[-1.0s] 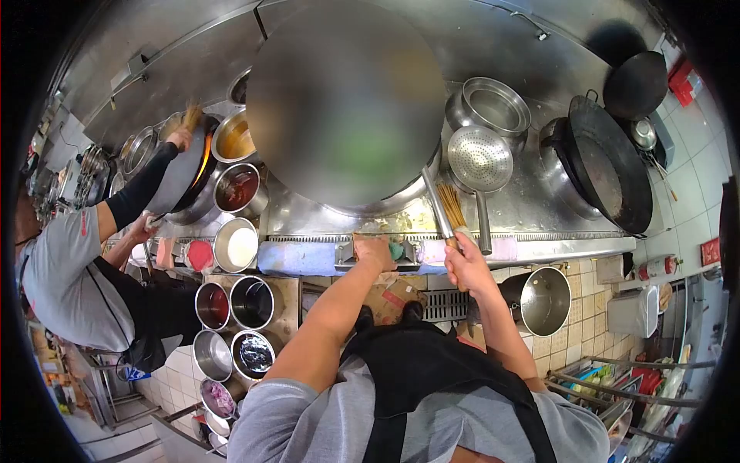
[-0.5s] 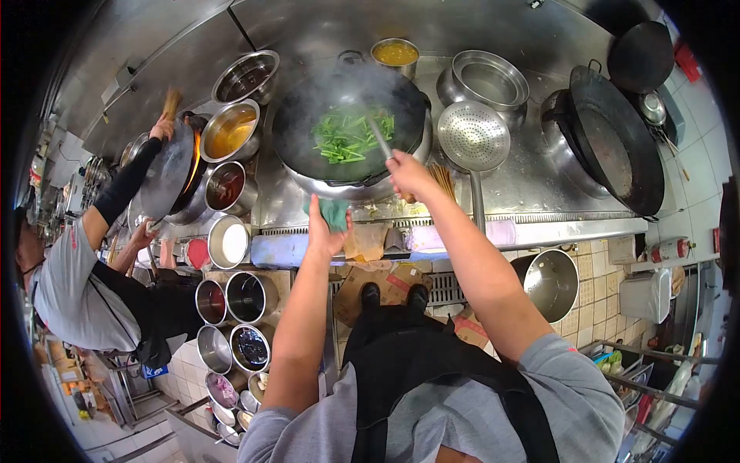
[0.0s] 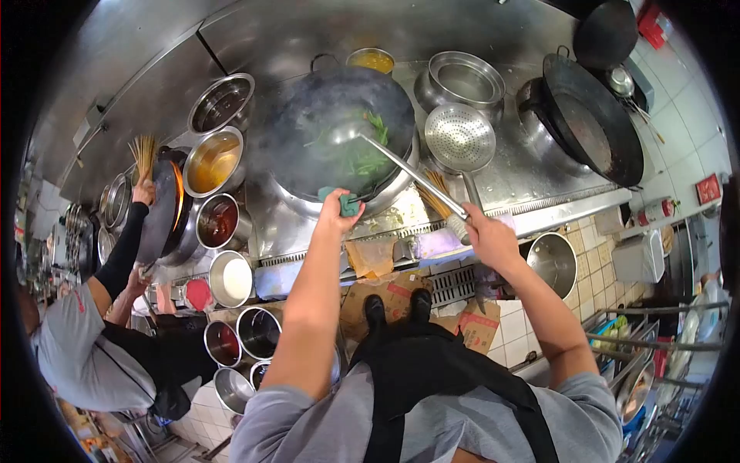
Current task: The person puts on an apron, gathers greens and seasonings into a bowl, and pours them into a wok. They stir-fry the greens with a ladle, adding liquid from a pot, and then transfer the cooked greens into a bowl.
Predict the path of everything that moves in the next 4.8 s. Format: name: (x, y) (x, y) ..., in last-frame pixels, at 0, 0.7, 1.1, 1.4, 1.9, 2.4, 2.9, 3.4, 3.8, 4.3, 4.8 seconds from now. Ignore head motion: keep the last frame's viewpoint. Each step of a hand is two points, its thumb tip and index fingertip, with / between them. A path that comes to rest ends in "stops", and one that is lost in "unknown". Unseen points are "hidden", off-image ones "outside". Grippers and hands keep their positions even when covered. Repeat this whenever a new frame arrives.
black wok: (343, 133) (344, 163) (344, 166) (341, 153) (340, 149) (370, 160) (341, 169) (344, 157) (352, 161) (347, 163) (438, 189)
long steel ladle with wooden grip: (402, 166) (383, 158) (415, 211) (400, 179) (421, 167) (417, 208) (393, 216) (369, 216) (361, 208) (393, 247) (536, 386)
green cloth: (342, 201) (358, 254) (352, 241) (355, 234) (349, 220) (358, 238) (343, 249) (338, 249) (326, 246) (338, 255) (380, 295)
leafy greens: (353, 144) (314, 135) (318, 170) (332, 142) (317, 167) (360, 180) (334, 172) (327, 165) (325, 160) (357, 180) (499, 264)
left hand: (348, 190)/(349, 194) (366, 243)/(370, 245) (357, 223)/(362, 229) (362, 224)/(365, 227) (354, 203)/(359, 209) (364, 225)/(366, 231) (351, 244)/(355, 251) (350, 246)/(345, 241) (336, 236)/(336, 237) (349, 249)/(350, 250) (392, 289)/(389, 291)
right hand: (474, 229)/(468, 208) (454, 204)/(439, 179) (520, 247)/(498, 218) (448, 214)/(433, 194) (505, 220)/(496, 190) (471, 228)/(467, 232) (442, 250)/(442, 250) (418, 251)/(420, 254) (412, 244)/(405, 245) (416, 310)/(409, 292) (517, 418)/(514, 406)

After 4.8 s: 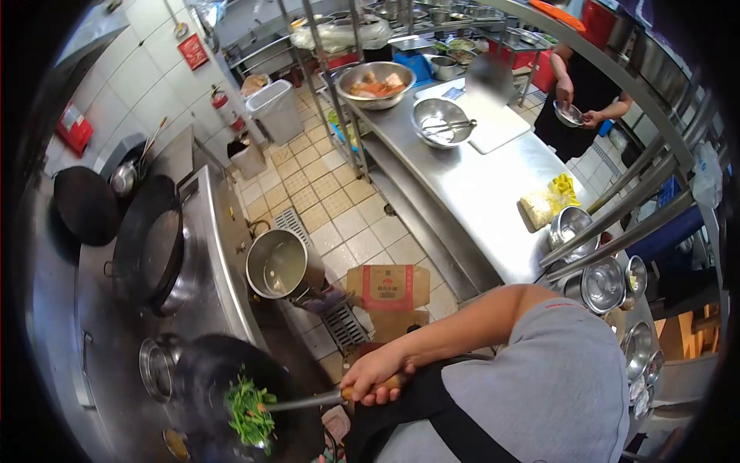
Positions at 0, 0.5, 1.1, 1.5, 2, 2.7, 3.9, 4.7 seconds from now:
black wok: (245, 405) (337, 223) (354, 92) (380, 71) (387, 67) (400, 51) (400, 60) (397, 55)
long steel ladle with wooden grip: (306, 403) (435, 166) (466, 103) (426, 82) (446, 83) (445, 107) (480, 106) (434, 120)
green cloth: (331, 455) (344, 309) (332, 157) (359, 129) (358, 120) (380, 108) (362, 109) (369, 111)
leafy greens: (250, 411) (361, 134) (353, 97) (380, 76) (401, 93) (426, 98) (433, 110) (438, 125)
left hand: (323, 448)/(326, 449) (346, 298)/(354, 298) (341, 153)/(341, 157) (369, 125)/(368, 126) (369, 116)/(368, 118) (390, 107)/(388, 103) (373, 108)/(373, 109) (378, 109)/(375, 105)
right hand: (352, 403)/(344, 402) (482, 223)/(463, 212) (472, 174)/(483, 153) (437, 135)/(444, 123) (483, 124)/(484, 113) (458, 163)/(465, 148) (522, 150)/(521, 137) (468, 175)/(470, 160)

